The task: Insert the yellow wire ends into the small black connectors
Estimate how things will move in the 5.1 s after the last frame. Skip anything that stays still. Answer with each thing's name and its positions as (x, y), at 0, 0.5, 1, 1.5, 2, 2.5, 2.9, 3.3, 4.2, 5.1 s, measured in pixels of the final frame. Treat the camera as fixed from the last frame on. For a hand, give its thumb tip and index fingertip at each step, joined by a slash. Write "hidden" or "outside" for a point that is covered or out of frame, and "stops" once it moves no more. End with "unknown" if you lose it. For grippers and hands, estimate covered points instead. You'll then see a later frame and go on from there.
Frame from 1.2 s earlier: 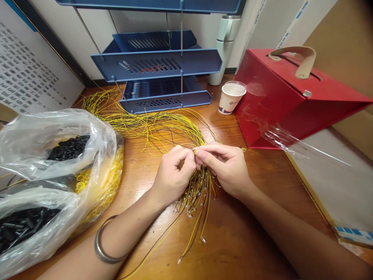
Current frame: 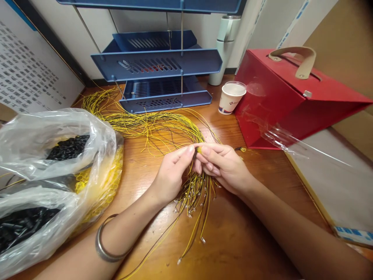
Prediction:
yellow wire with black connector and yellow ring: (198, 149) (199, 148) (200, 146) (200, 147) (201, 145) (218, 132) (239, 128) (236, 145) (224, 149) (233, 150)
left hand: (196, 148)/(201, 171) (198, 149)/(200, 168) (201, 151)/(200, 160) (196, 151)/(200, 162) (197, 151)/(200, 160) (199, 155)/(200, 153) (192, 152)/(191, 139) (188, 156)/(193, 150) (187, 156)/(195, 152) (184, 154)/(188, 140)
right hand: (200, 149)/(190, 152) (202, 149)/(192, 148) (203, 145)/(195, 144) (204, 142)/(195, 145) (205, 142)/(198, 143) (223, 133)/(218, 128) (236, 133)/(237, 125) (235, 148)/(232, 143) (220, 152)/(220, 155) (212, 149)/(210, 142)

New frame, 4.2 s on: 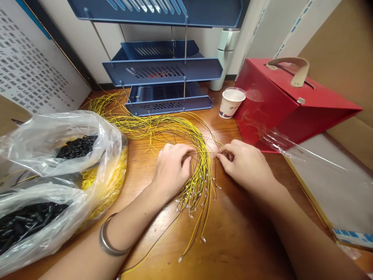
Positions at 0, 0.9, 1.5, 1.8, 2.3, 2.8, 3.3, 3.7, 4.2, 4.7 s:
yellow wire with black connector and yellow ring: (224, 152) (232, 152) (240, 153) stops
yellow and black wire pair with white plug: (159, 239) (159, 239) (159, 239) (159, 239) (174, 219) (181, 188) (197, 156) (207, 146) (233, 146) (223, 139)
left hand: (188, 158)/(196, 154) (185, 156)/(189, 143) (188, 149)/(190, 157) (188, 148)/(191, 157) (186, 146)/(189, 156) (179, 140)/(185, 147) (199, 152)/(203, 154) (201, 155)/(205, 155) (209, 168)/(208, 180) (208, 164)/(204, 181)
right hand: (221, 154)/(220, 157) (213, 151)/(211, 144) (197, 184)/(191, 186) (196, 178)/(195, 181) (187, 216)/(195, 221) (186, 185)/(184, 187) (200, 159)/(200, 162) (200, 162)/(207, 182) (235, 138)/(217, 144) (213, 142)/(206, 155)

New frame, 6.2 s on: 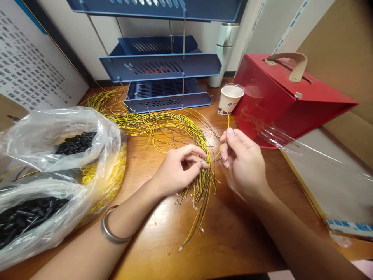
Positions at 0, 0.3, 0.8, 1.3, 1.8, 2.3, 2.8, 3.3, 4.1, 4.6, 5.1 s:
yellow and black wire pair with white plug: (225, 140) (229, 137) (218, 137) (196, 148) (231, 133) (230, 138) (213, 138) (211, 145) (227, 123) (244, 133) (222, 136)
left hand: (202, 166)/(206, 160) (197, 152)/(201, 152) (207, 165)/(207, 154) (200, 161)/(197, 175) (206, 159)/(201, 172) (205, 158)/(205, 168) (204, 158)/(204, 169) (203, 158)/(203, 171) (204, 157)/(203, 168) (204, 157)/(209, 157) (202, 156)/(207, 161)
right hand: (227, 129)/(222, 142) (232, 127)/(226, 138) (218, 132)/(215, 141) (192, 160)/(193, 154) (226, 133)/(223, 133) (218, 139)/(212, 144) (202, 149)/(201, 156) (199, 151)/(198, 156) (211, 143)/(208, 139) (230, 138)/(226, 140) (201, 152)/(198, 153)

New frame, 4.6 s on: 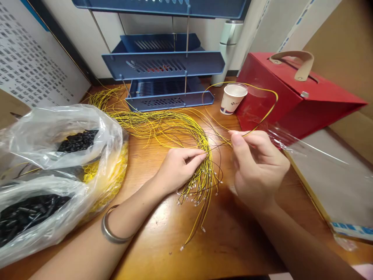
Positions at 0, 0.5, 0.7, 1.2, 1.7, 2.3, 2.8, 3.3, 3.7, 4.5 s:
yellow and black wire pair with white plug: (248, 132) (225, 136) (249, 140) (257, 133) (300, 141) (222, 193) (210, 188) (237, 154) (228, 147) (227, 144)
left hand: (206, 157)/(211, 157) (205, 155)/(209, 161) (206, 155)/(208, 162) (204, 155)/(209, 158) (199, 155)/(199, 152) (178, 145)/(179, 142) (189, 123)/(186, 124) (184, 132)/(182, 135) (189, 139)/(187, 141) (196, 143)/(192, 150)
right hand: (234, 137)/(230, 139) (204, 152)/(201, 152) (221, 142)/(216, 142) (235, 134)/(219, 144) (294, 124)/(284, 161) (214, 195)/(221, 223) (205, 197)/(220, 217) (234, 153)/(241, 166) (227, 147)/(227, 156) (224, 146)/(230, 157)

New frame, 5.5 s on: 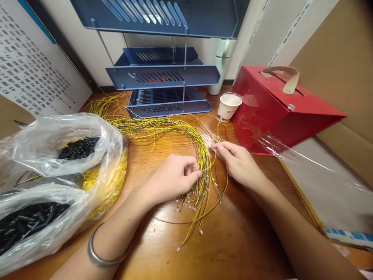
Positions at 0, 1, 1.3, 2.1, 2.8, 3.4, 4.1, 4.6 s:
yellow and black wire pair with white plug: hidden (233, 148) (225, 149) (201, 155) (212, 143) (220, 142) (209, 147) (212, 145)
left hand: (201, 173)/(197, 180) (208, 168)/(211, 170) (217, 178)/(217, 190) (195, 150)/(197, 160) (201, 156)/(199, 168) (196, 152)/(202, 186) (192, 148)/(195, 147) (187, 143)/(189, 144)

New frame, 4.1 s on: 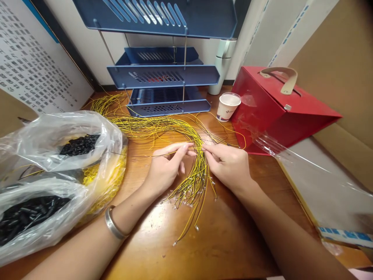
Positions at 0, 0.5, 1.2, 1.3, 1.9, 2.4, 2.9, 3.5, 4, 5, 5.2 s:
yellow and black wire pair with white plug: (207, 145) (210, 144) (208, 144) (209, 144) (195, 153) (199, 148) (198, 151) stops
left hand: (189, 146)/(193, 146) (185, 142)/(187, 143) (186, 142)/(188, 143) (186, 142)/(188, 143) (196, 157)/(200, 153) (192, 149)/(191, 148) (195, 153)/(196, 155) (194, 150)/(195, 151) (189, 147)/(190, 153) (193, 151)/(193, 154) (193, 151)/(194, 155)
right hand: (207, 149)/(202, 147) (216, 145)/(212, 139) (214, 145)/(209, 142) (216, 145)/(211, 140) (182, 157)/(179, 138) (198, 148)/(199, 156) (199, 154)/(197, 159) (197, 154)/(193, 160) (200, 154)/(194, 156) (198, 155)/(194, 162) (198, 155)/(193, 160)

